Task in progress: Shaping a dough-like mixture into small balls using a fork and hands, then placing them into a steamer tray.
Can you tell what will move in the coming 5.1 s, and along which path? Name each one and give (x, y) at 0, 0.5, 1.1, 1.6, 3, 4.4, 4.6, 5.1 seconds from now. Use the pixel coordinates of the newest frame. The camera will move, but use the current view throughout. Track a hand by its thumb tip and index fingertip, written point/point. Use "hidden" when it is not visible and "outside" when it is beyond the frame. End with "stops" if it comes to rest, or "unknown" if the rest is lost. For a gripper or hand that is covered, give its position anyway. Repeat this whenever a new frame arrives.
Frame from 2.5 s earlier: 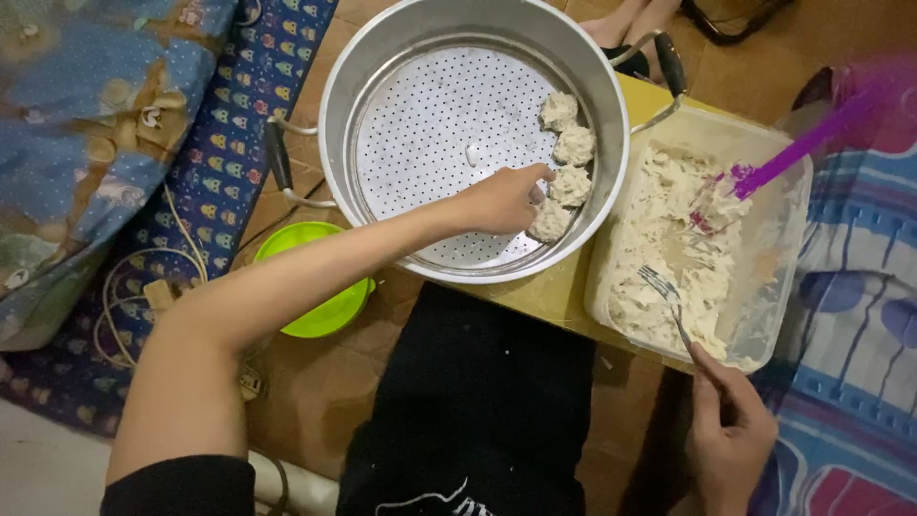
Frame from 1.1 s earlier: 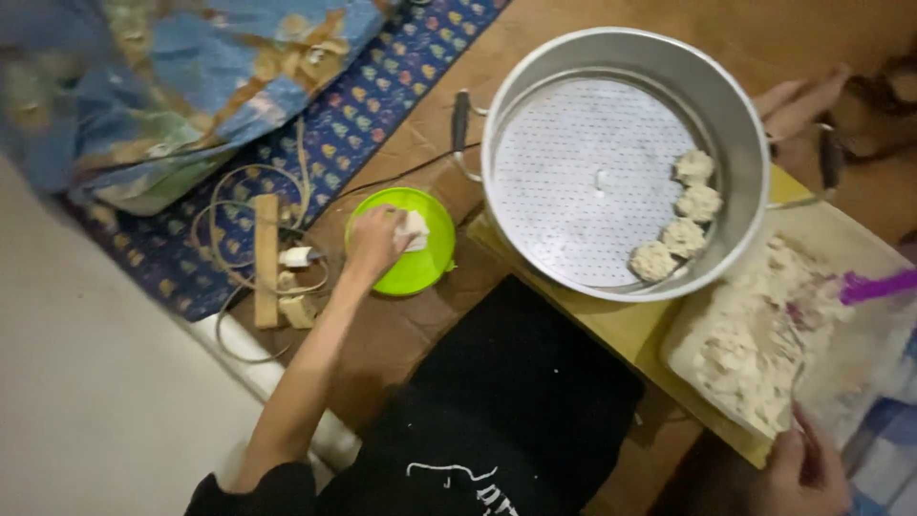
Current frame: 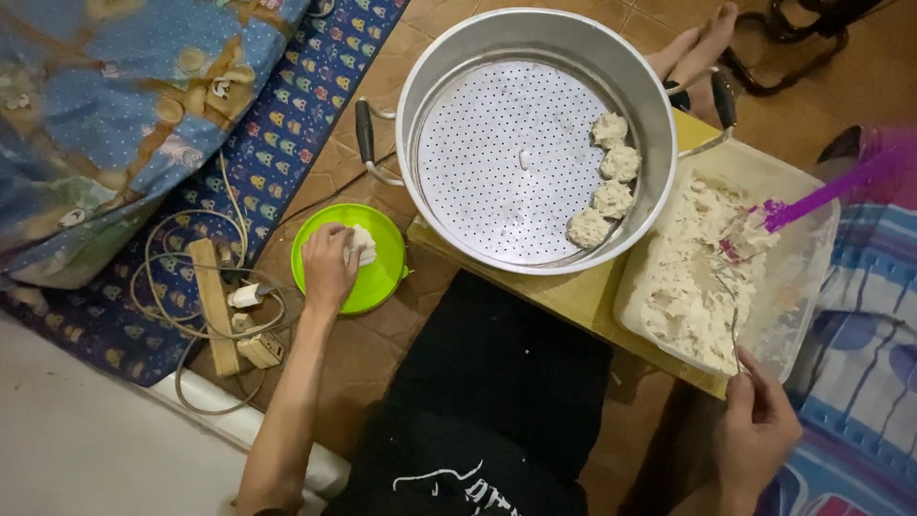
metal fork: (735, 318) (732, 319) (739, 322) (727, 288) (725, 338) (734, 330) (724, 321) (694, 306)
square dumpling wrapper: (358, 244) (334, 245) (407, 294) (577, 332) (639, 311) (593, 308) (596, 308) (588, 298)
left hand: (359, 248)/(351, 233) (312, 235)/(310, 228) (390, 301)/(413, 254) (571, 331)/(606, 293) (628, 277)/(666, 268) (597, 295)/(617, 277) (600, 296)/(620, 279) (593, 281)/(617, 271)
right hand: (741, 384)/(743, 354) (741, 381)/(742, 352) (752, 378)/(757, 355) (761, 321)/(763, 306) (736, 391)/(744, 366) (773, 369)/(773, 350) (767, 351)/(762, 336) (738, 331)/(731, 321)

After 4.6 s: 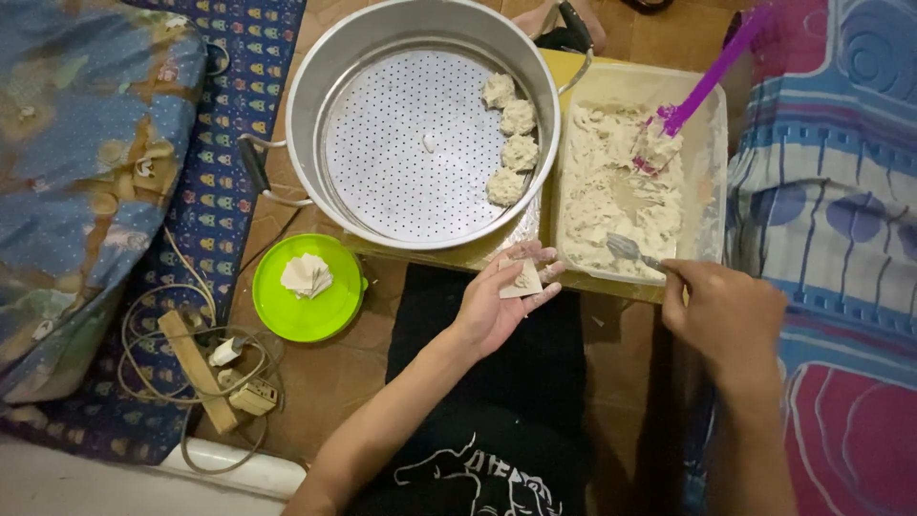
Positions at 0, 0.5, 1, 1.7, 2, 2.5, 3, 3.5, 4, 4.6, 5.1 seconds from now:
metal fork: (640, 257) (615, 251) (621, 253) (631, 271) (579, 283) (617, 293) (572, 291) (593, 283) (576, 280) (585, 279) (598, 288)
square dumpling wrapper: (520, 278) (512, 270) (521, 275) (536, 258) (540, 257) (511, 241) (514, 246) (534, 249) (526, 238) (532, 244) (521, 246)
left hand: (519, 265)/(536, 244) (511, 253)/(533, 237) (521, 257)/(546, 242) (531, 253)/(552, 207) (523, 231)/(558, 195) (510, 232)/(515, 183) (510, 241)/(509, 179) (515, 244)/(540, 211) (516, 240)/(523, 190) (514, 266)/(531, 215) (517, 236)/(514, 191)
right hand: (684, 275)/(678, 261) (658, 263)/(652, 255) (665, 268)/(655, 258) (663, 313)/(662, 288) (610, 344)/(601, 308) (642, 349)/(636, 327) (616, 359)/(600, 318) (658, 344)/(638, 308) (633, 348)/(615, 309) (648, 347)/(629, 305) (655, 344)/(647, 315)

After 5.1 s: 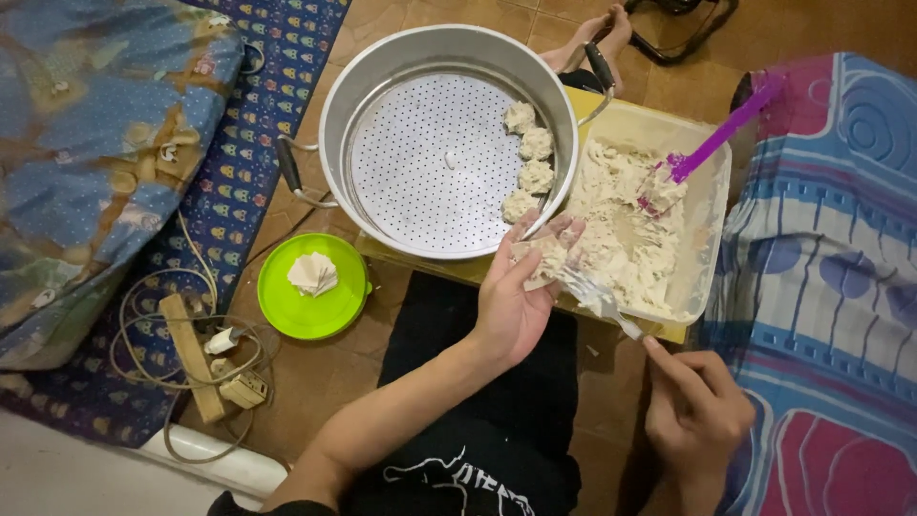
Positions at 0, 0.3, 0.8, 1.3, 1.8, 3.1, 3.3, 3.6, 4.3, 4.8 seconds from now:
metal fork: (610, 310) (598, 305) (614, 310) (594, 305) (598, 316) (642, 235) (642, 238) (643, 243) (627, 279) (564, 269)
square dumpling wrapper: (540, 262) (538, 264) (535, 259) (544, 265) (547, 284) (536, 273) (536, 261) (526, 239) (537, 239) (530, 245)
left hand: (538, 252)/(538, 210) (536, 250)/(535, 210) (530, 246)/(531, 210) (536, 248)/(540, 210) (547, 270)/(556, 226) (540, 265)/(552, 239) (532, 229)/(561, 220) (505, 196)/(546, 186) (502, 194)/(544, 174) (531, 218)/(542, 181)
right hand: (661, 368)/(656, 339) (645, 376)/(633, 331) (656, 375)/(648, 339) (640, 373)/(629, 335) (655, 369)/(639, 333) (673, 247)/(660, 247) (671, 252)/(661, 250) (673, 260)/(667, 254) (638, 303)/(635, 289) (602, 301)/(591, 287)

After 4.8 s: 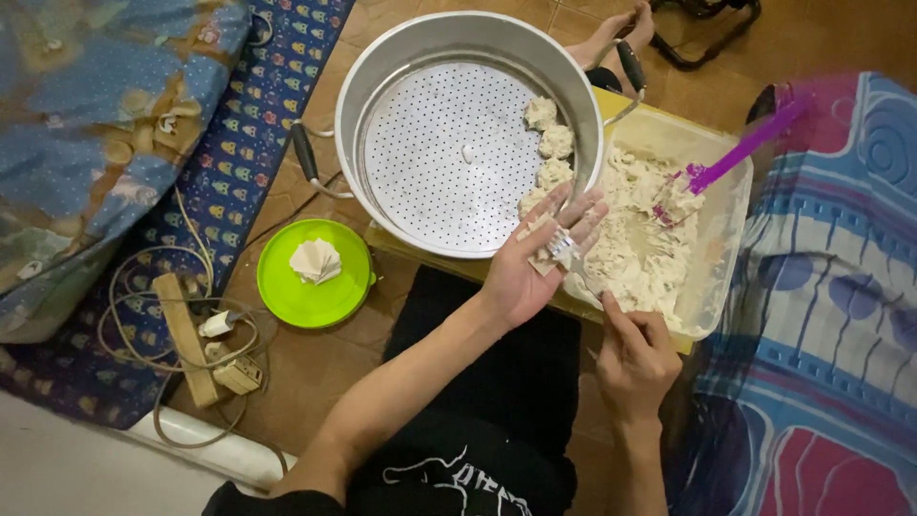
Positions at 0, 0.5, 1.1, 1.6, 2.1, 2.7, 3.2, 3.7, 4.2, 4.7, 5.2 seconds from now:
metal fork: (580, 272) (587, 284) (617, 267) (612, 264) (639, 259) (602, 258) (607, 255) (639, 249) (658, 252) (655, 252) (676, 247)
square dumpling wrapper: (547, 247) (541, 232) (548, 217) (562, 228) (548, 214) (551, 214) (554, 209) (562, 198) (547, 185) (553, 187) (563, 190)
left hand: (552, 219)/(564, 181) (530, 202)/(540, 167) (549, 227)/(563, 175) (540, 209)/(573, 195) (538, 202)/(556, 168) (535, 220)/(559, 170) (545, 197)/(576, 163) (557, 215)/(565, 161) (551, 192)/(552, 144) (556, 204)/(560, 145) (557, 218)/(563, 134)
right hand: (617, 308)/(608, 293) (619, 331)/(621, 309) (648, 314)/(647, 292) (663, 318)/(654, 290) (659, 311)/(656, 289) (639, 305)/(636, 282) (638, 306)/(635, 282) (673, 288)/(669, 275) (692, 275)/(693, 262) (694, 268)/(691, 257) (706, 290)/(712, 268)

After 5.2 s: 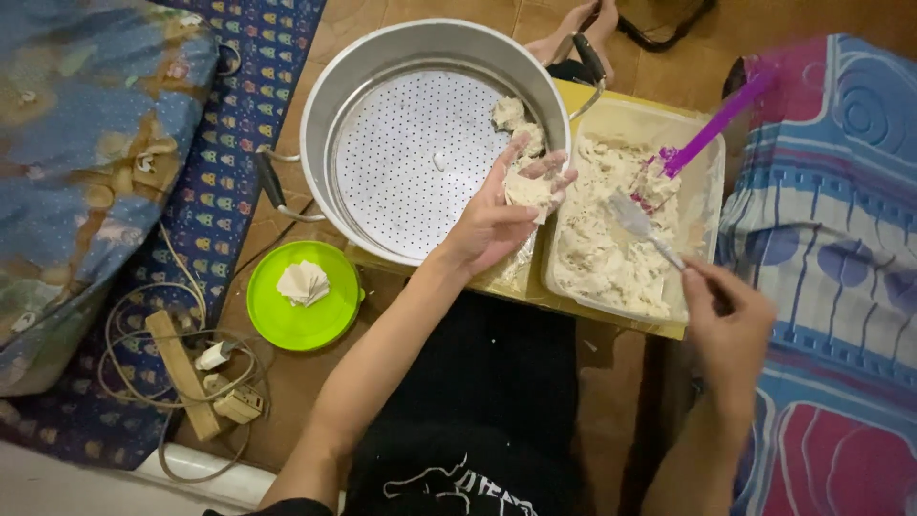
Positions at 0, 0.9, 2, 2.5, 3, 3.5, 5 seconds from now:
metal fork: (651, 238) (590, 250) (579, 247) (567, 247) (583, 252) (590, 245) (596, 238)
square dumpling wrapper: (532, 191) (545, 216) (537, 204) (532, 204) (525, 207) (522, 212) (530, 207)
left hand: (527, 220)/(527, 134) (523, 191)/(536, 156) (524, 192)/(531, 157) (515, 192)/(521, 153) (506, 216)/(515, 157) (512, 185)/(550, 151) (516, 186)/(518, 142)
right hand: (684, 279)/(688, 255) (626, 290)/(619, 276) (627, 280)/(619, 265) (618, 286)/(606, 275) (634, 301)/(629, 278) (652, 294)/(641, 269) (634, 278)/(626, 263)

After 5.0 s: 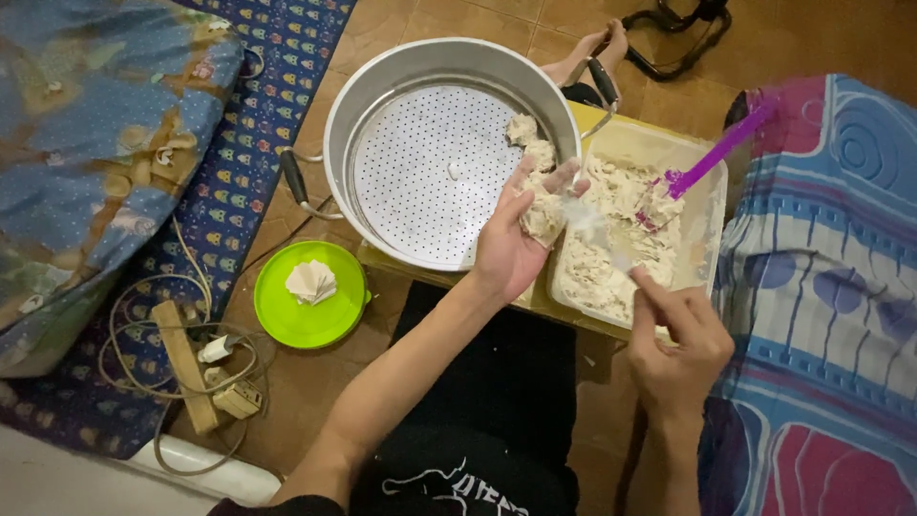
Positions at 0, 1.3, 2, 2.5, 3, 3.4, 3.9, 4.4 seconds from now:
metal fork: (606, 245) (632, 240) (634, 231) (657, 230) (567, 252) (589, 259) (596, 256) (579, 254)
square dumpling wrapper: (542, 215) (536, 223) (537, 224) (538, 224) (533, 229) (543, 236) (533, 226) (535, 231)
left hand: (530, 194)/(532, 154) (520, 187)/(558, 171) (524, 209)/(542, 161) (523, 208)/(543, 153) (513, 206)/(539, 153) (554, 228)/(569, 175) (539, 210)/(540, 158) (533, 215)/(537, 151)
right hand: (641, 284)/(634, 270) (666, 259)/(663, 250) (662, 249)/(654, 242) (688, 268)/(684, 255) (609, 291)/(595, 277) (637, 289)/(621, 275) (644, 294)/(632, 282) (633, 294)/(618, 281)

